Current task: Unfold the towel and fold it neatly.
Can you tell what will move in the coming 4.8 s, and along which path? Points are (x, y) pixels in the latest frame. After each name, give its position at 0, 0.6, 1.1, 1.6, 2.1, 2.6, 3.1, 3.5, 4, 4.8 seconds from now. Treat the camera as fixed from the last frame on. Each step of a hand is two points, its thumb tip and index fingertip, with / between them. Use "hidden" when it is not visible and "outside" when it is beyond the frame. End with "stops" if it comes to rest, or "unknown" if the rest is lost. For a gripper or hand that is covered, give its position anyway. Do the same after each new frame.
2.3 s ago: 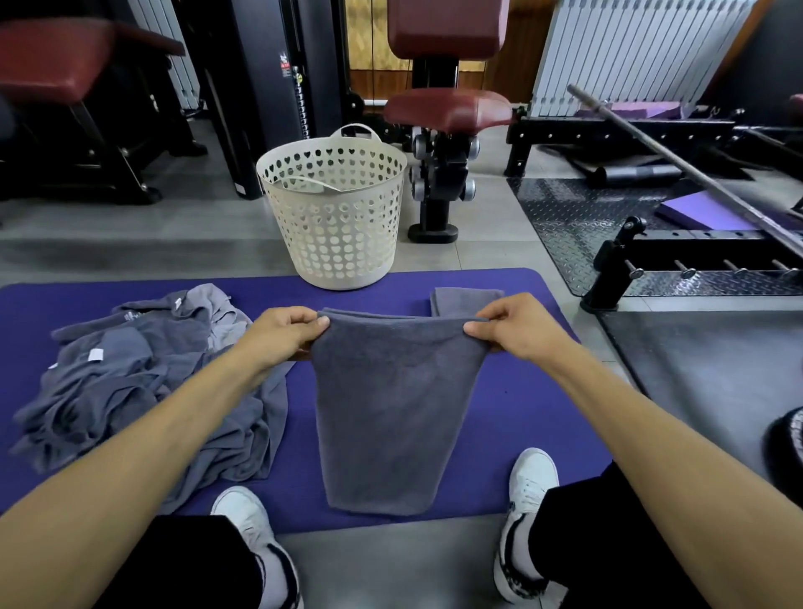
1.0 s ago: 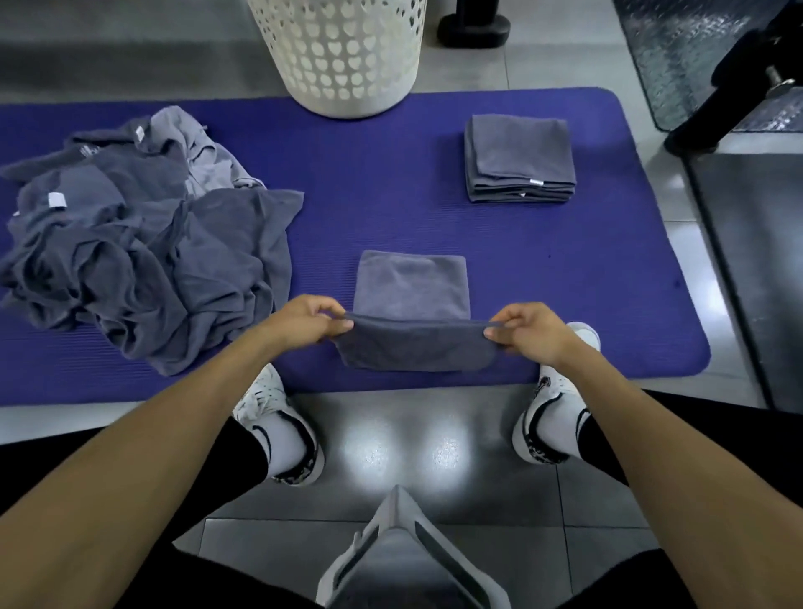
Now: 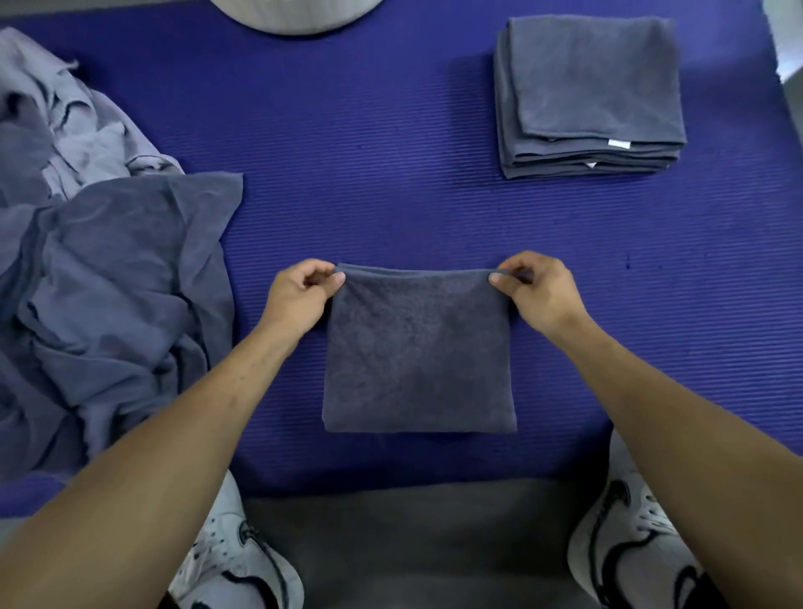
gray towel: (419, 352) (418, 355) (419, 360) (475, 348) (524, 297) (608, 67) (602, 61) (602, 71) stops
left hand: (343, 273)/(343, 273) (375, 289)/(364, 269) (377, 304)/(366, 285) (420, 325)/(413, 305) (459, 284)/(469, 250) outside (538, 163)/(558, 129) (535, 189)/(564, 119) (608, 77)/(603, 28) (519, 137)/(520, 113)
right hand: (494, 272)/(495, 276) (469, 286)/(482, 292) (478, 305)/(473, 287) (550, 307)/(540, 299) (649, 286)/(640, 280) outside (668, 180)/(667, 128) (649, 199)/(674, 119) (632, 174)/(632, 137) (652, 126)/(639, 116)

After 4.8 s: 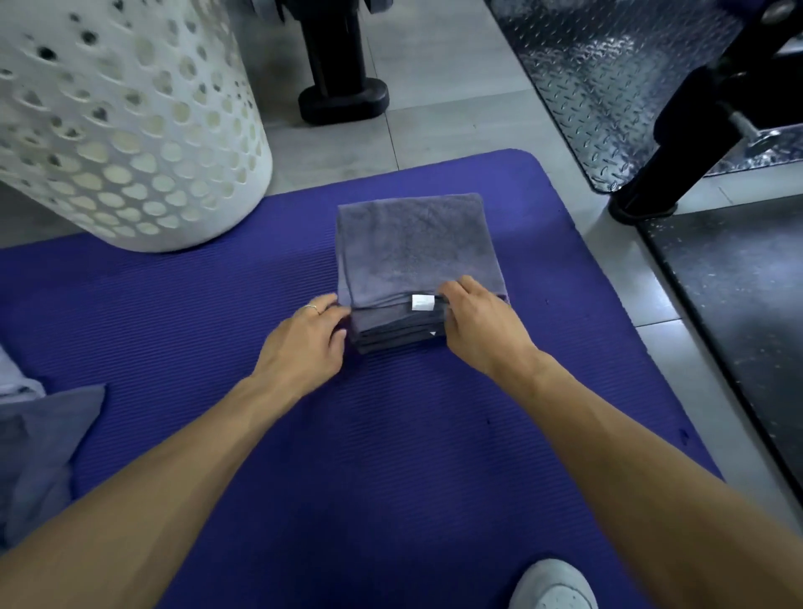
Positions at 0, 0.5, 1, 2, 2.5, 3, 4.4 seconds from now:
gray towel: (38, 452) (38, 452) (38, 452) outside outside outside (46, 601)
left hand: (342, 327)/(346, 303) outside outside outside unknown
right hand: (451, 307)/(443, 296) outside outside outside unknown

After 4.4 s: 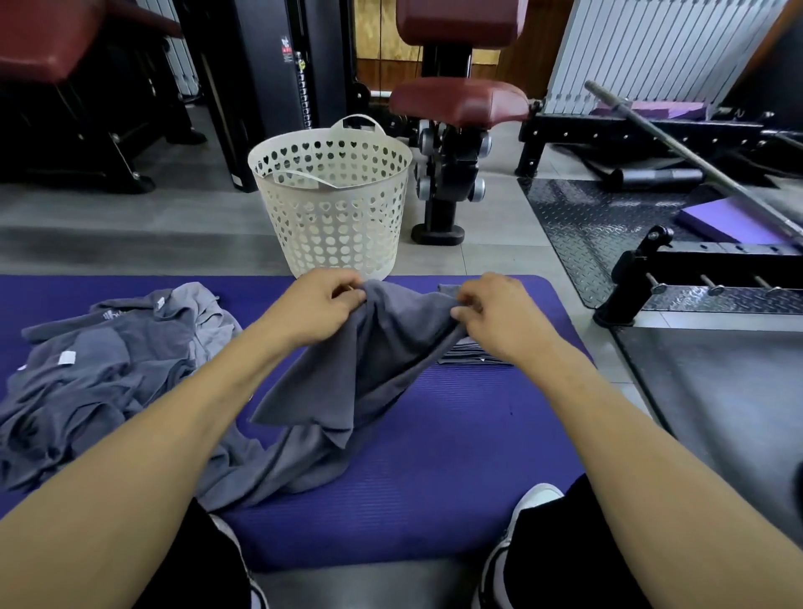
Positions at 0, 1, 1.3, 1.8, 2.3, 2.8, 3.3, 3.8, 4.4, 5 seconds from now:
gray towel: (351, 383) (332, 405) (335, 415) (340, 409) (324, 419) (327, 420) (324, 423) (330, 430) (326, 428) (332, 409)
left hand: (359, 293)/(371, 307) (387, 308)/(402, 307) (387, 326)/(391, 327) (317, 324)/(322, 337) (360, 287)/(376, 295) (360, 302)/(358, 301) (346, 301)/(345, 305) (384, 327)/(387, 329) (372, 315)/(378, 320) (324, 298)/(323, 304)
right hand: (458, 306)/(464, 315) (397, 303)/(398, 301) (413, 293)/(415, 306) (436, 288)/(442, 303) (376, 305)/(378, 300) (395, 304)/(396, 315) (403, 331)/(389, 322) (401, 322)/(404, 305) (394, 327)/(392, 327) (444, 285)/(443, 297)

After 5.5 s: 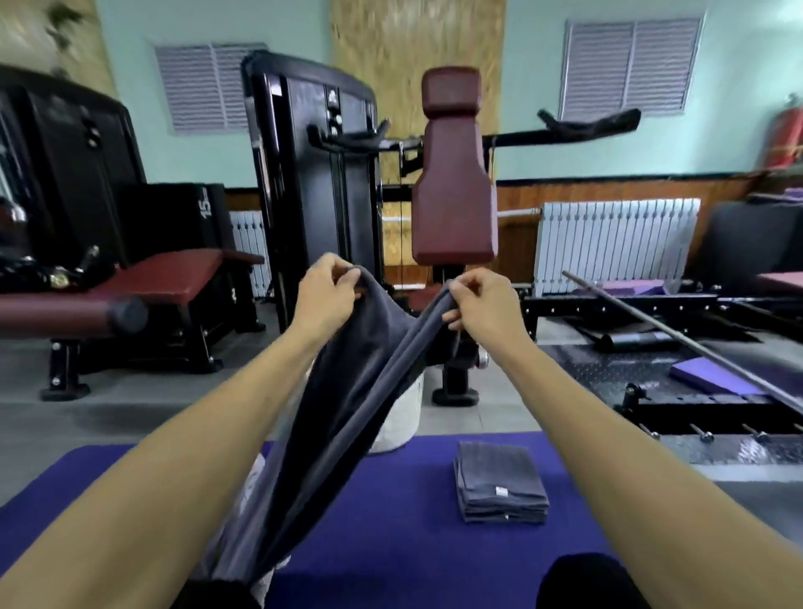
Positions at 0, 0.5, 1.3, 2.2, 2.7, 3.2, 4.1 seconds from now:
gray towel: (333, 421) (370, 326) (415, 329) (385, 281) (367, 404) (386, 581) (376, 604)
left hand: (352, 270)/(355, 277) (297, 96)/(299, 103) (355, 132)/(360, 138) (319, 156)/(319, 160) (318, 246)/(319, 253) (357, 431)/(353, 438) (305, 543)/(302, 541)
right hand: (455, 280)/(451, 288) (461, 66)/(453, 78) (463, 119)/(458, 128) (444, 156)/(441, 155) (448, 243)/(442, 249) (444, 427)/(448, 442) (366, 520)/(367, 523)

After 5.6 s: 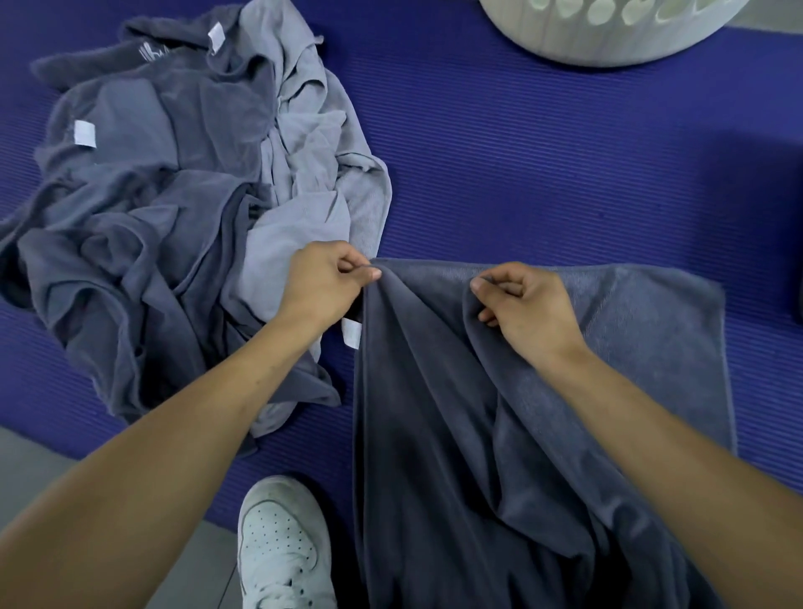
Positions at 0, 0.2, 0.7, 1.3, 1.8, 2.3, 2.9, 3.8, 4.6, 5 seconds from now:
gray towel: (527, 452) (524, 449) (534, 455) (618, 469) (611, 469) (611, 470) (605, 474) (642, 553) hidden hidden
left hand: (379, 270)/(375, 271) (384, 262)/(382, 264) (412, 272)/(405, 282) (602, 297)/(602, 306) (603, 299)/(605, 306) (600, 299)/(593, 302) (607, 292)/(607, 297) (610, 295)/(605, 306) unknown
right hand: (474, 278)/(472, 285) (474, 279)/(472, 285) (511, 283)/(510, 290) (727, 292)/(723, 285) (717, 277)/(730, 288) (690, 322)/(697, 328) (714, 277)/(723, 286) outside unknown

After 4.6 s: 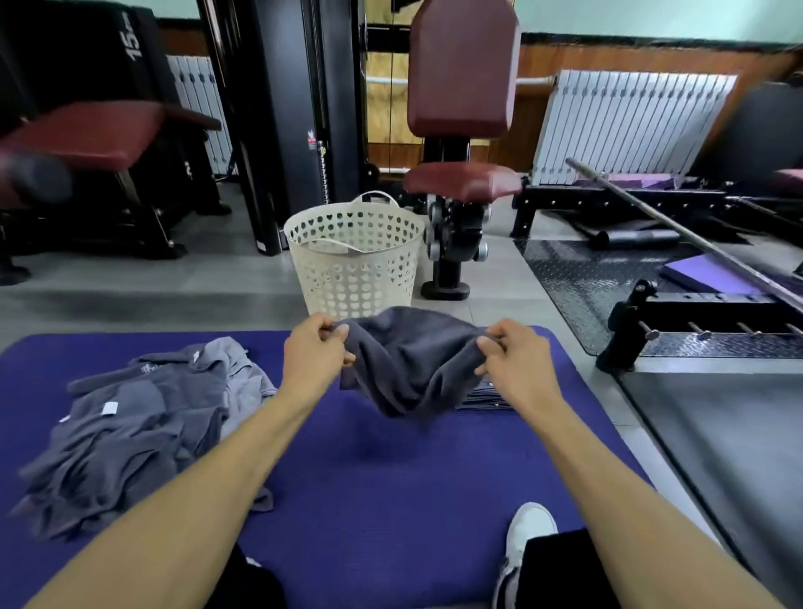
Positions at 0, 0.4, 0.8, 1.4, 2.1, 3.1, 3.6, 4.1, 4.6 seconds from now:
gray towel: (412, 360) (422, 488) (405, 377) (386, 478) (390, 522) (378, 516) (378, 520) (378, 519) (379, 514)
left hand: (340, 330)/(342, 337) (356, 338)/(358, 346) (342, 290)/(345, 292) (317, 442)/(318, 449) (333, 535)/(325, 550) (320, 448)/(316, 454) (303, 457)/(311, 442) (294, 462)/(301, 443) (312, 442)/(310, 444)
right hand: (486, 340)/(485, 349) (483, 343)/(487, 355) (479, 296)/(483, 303) (452, 446)/(460, 457) (460, 527)/(466, 537) (350, 447)/(350, 442) (350, 453)/(348, 449) (352, 452)/(349, 446) (353, 446)/(354, 446)

